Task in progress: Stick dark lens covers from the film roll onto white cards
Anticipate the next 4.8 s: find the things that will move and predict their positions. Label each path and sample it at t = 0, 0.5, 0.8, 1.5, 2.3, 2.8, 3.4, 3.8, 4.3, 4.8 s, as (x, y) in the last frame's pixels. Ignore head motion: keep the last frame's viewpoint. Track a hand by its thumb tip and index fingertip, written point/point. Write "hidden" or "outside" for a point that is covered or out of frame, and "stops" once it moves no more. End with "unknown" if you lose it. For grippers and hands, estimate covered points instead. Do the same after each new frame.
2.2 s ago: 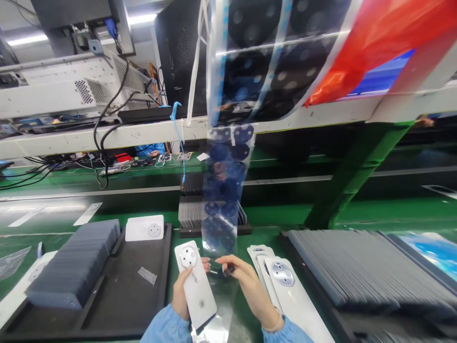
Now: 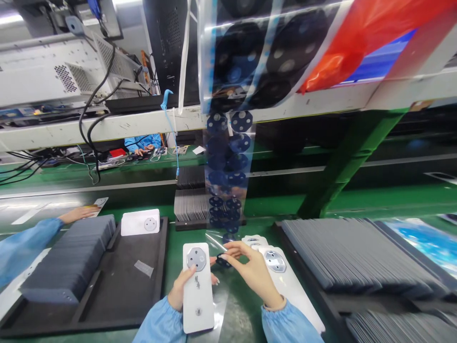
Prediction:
white card: (198, 288) (210, 285) (214, 288) (214, 289) (215, 293) (208, 283) (213, 291) stops
dark round lens cover: (224, 260) (210, 261) (208, 262) (208, 263) (208, 264) (191, 287) (210, 266) stops
left hand: (195, 262)/(212, 259) (209, 264)/(207, 255) (214, 274)/(207, 253) (214, 275)/(208, 254) (214, 275)/(209, 255) (211, 273)/(206, 256) (213, 276)/(208, 255) stops
right hand: (226, 253)/(227, 247) (214, 258)/(220, 248) (212, 260)/(221, 247) (213, 261)/(222, 247) (212, 263)/(224, 250) (205, 290)/(202, 291) (215, 263)/(228, 249) stops

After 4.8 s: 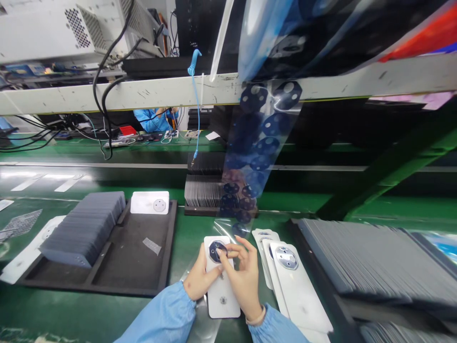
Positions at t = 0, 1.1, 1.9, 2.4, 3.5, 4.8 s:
white card: (221, 277) (213, 269) (220, 276) (230, 279) (233, 283) (312, 290)
dark round lens cover: (218, 252) (206, 246) (214, 250) (221, 255) (221, 254) (292, 257)
left hand: (223, 264)/(217, 242) (210, 246)/(206, 237) (208, 245)/(210, 238) (215, 252)/(218, 241) (216, 251)/(218, 241) unknown
right hand: (222, 251)/(236, 239) (214, 254)/(222, 231) (220, 247)/(215, 249) (224, 245)/(222, 248) (225, 243)/(221, 245) (187, 236)/(187, 215)

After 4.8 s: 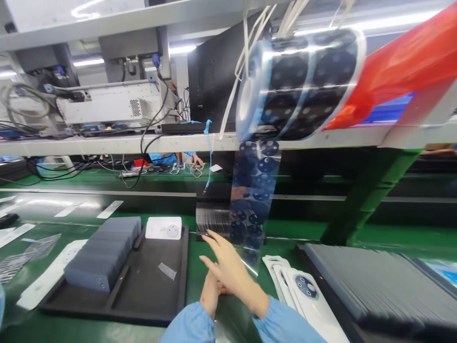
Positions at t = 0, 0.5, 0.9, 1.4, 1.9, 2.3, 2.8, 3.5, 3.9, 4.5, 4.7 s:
white card: (164, 229) (161, 228) (166, 229) (235, 294) (225, 285) (228, 282) (227, 281) (246, 295) (249, 294) (250, 292) (251, 291)
dark round lens cover: hidden hidden hidden hidden (249, 257) (248, 261) (238, 274) stops
clear film strip of lens covers: (253, 200) (253, 200) (253, 200) (253, 200) (256, 194) (250, 195) (260, 188) stops
right hand: (204, 256)/(203, 237) (173, 236)/(172, 217) (182, 229)/(181, 227) (234, 254)/(236, 244) (250, 265)/(248, 241) (254, 265)/(245, 256) (246, 276)/(248, 279) (239, 269)/(242, 275) stops

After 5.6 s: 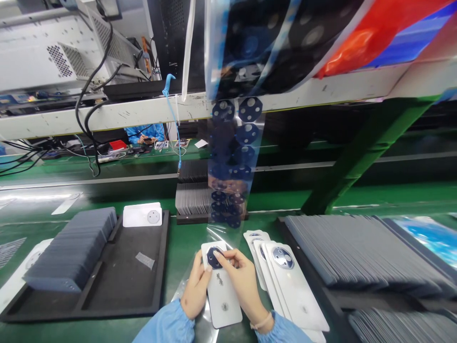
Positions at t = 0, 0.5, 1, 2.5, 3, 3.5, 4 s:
white card: (221, 284) (219, 285) (220, 294) (297, 291) stops
white card: (142, 215) (142, 215) (142, 215) (142, 215) (139, 218) (140, 231) (208, 283)
dark round lens cover: (215, 257) (215, 259) (214, 263) (285, 261) stops
left hand: (212, 264)/(208, 249) (211, 263)/(208, 251) (222, 272)/(210, 258) unknown
right hand: (216, 254)/(221, 257) (212, 259)/(220, 259) (219, 252)/(217, 255) (193, 242)/(193, 223) (152, 227)/(149, 207) (153, 225)/(157, 220) (227, 229)/(242, 215)

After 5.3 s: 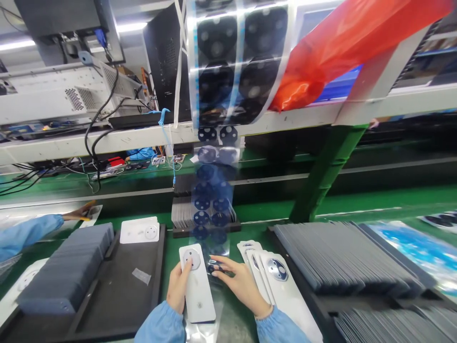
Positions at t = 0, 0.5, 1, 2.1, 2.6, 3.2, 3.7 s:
white card: (197, 283) (198, 282) (195, 278) (213, 299) (213, 299) (213, 299) (210, 297)
left hand: (192, 258)/(195, 261) (191, 258)/(195, 259) (188, 259)/(190, 255) (203, 276)/(207, 261) (203, 278)/(207, 262) (207, 274)/(208, 263) (213, 278)/(207, 266)
right hand: (216, 271)/(211, 257) (223, 265)/(216, 261) (221, 260)/(224, 261) (210, 270)/(213, 272) (209, 271)/(213, 272) (212, 270)/(215, 268) (212, 267)/(209, 264)

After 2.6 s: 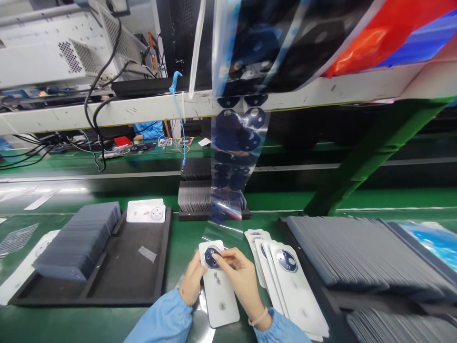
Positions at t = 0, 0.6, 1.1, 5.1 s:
white card: (218, 283) (219, 284) (216, 282) (294, 283)
dark round lens cover: (213, 256) (213, 255) (211, 256) (285, 261)
clear film strip of lens covers: (233, 166) (233, 166) (233, 166) (223, 178)
left hand: (208, 262)/(212, 246) (213, 259)/(213, 247) (219, 263)/(212, 250) unknown
right hand: (215, 256)/(218, 257) (219, 256)/(221, 254) (218, 253)/(215, 248) (225, 217)/(244, 201)

